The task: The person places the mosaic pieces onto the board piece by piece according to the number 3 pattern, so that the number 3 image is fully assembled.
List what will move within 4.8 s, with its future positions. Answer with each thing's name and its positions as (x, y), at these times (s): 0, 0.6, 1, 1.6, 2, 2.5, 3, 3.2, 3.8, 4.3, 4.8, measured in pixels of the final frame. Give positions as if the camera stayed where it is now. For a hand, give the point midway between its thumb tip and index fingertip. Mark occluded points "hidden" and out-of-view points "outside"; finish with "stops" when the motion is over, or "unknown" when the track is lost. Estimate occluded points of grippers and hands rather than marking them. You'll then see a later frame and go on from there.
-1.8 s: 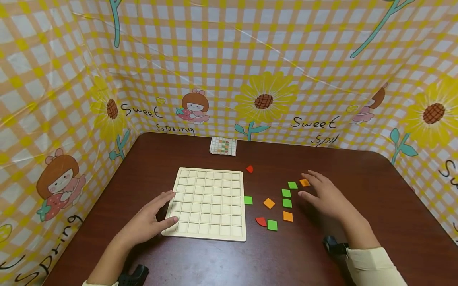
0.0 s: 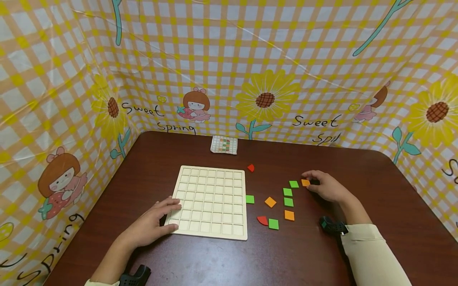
orange square tile: (306, 183) (305, 183) (305, 180) (283, 167) (260, 164) (233, 165) (213, 173) (209, 174) (205, 179) stops
right hand: (314, 180) (313, 181) (313, 179) (293, 167) (272, 164) (245, 165) (225, 172) (220, 174) (216, 179) stops

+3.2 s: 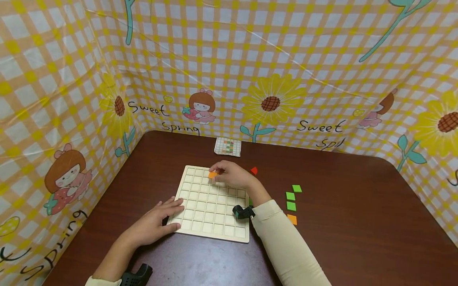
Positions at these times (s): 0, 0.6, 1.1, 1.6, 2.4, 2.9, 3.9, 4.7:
right hand: (224, 175) (219, 180) (216, 180) (218, 178) (246, 167) (280, 170) (308, 184) (306, 186)

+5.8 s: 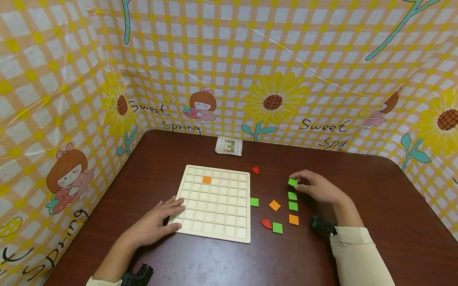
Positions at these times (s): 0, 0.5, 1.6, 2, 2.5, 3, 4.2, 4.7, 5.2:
green square tile: (293, 183) (271, 175) (230, 175) (221, 179) (219, 181) stops
right hand: (303, 182) (282, 175) (242, 174) (233, 178) (231, 180) (227, 180) (260, 169) (254, 171) (237, 181)

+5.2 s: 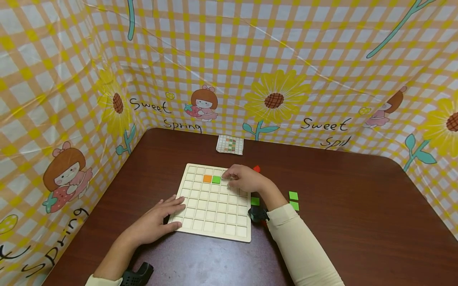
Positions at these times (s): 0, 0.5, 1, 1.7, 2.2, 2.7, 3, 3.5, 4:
green square tile: (293, 195) (293, 195) (293, 195) (293, 195) (293, 195) (294, 193) (291, 190) (275, 184) (258, 181)
right hand: (237, 180) (238, 179) (261, 178) (299, 187) (306, 192) (304, 192) (302, 189) (287, 183) (269, 180)

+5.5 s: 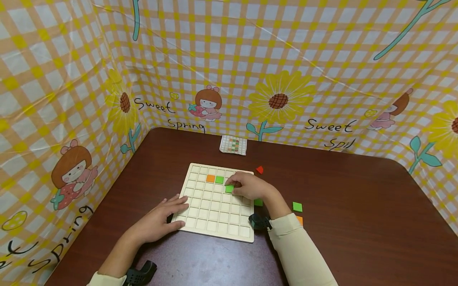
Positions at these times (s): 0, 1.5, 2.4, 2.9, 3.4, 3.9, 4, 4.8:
right hand: (241, 187) (268, 172) (270, 172) (270, 172) (270, 173) (268, 172) stops

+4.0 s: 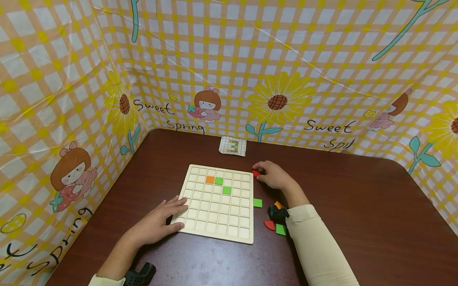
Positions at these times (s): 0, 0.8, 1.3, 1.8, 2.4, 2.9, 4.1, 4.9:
red quarter-circle tile: (256, 173) (254, 174) (245, 174) (236, 178) (231, 182) (229, 182) stops
right hand: (267, 172) (264, 172) (256, 173) (247, 178) (244, 182) (242, 182) (252, 181) (268, 200)

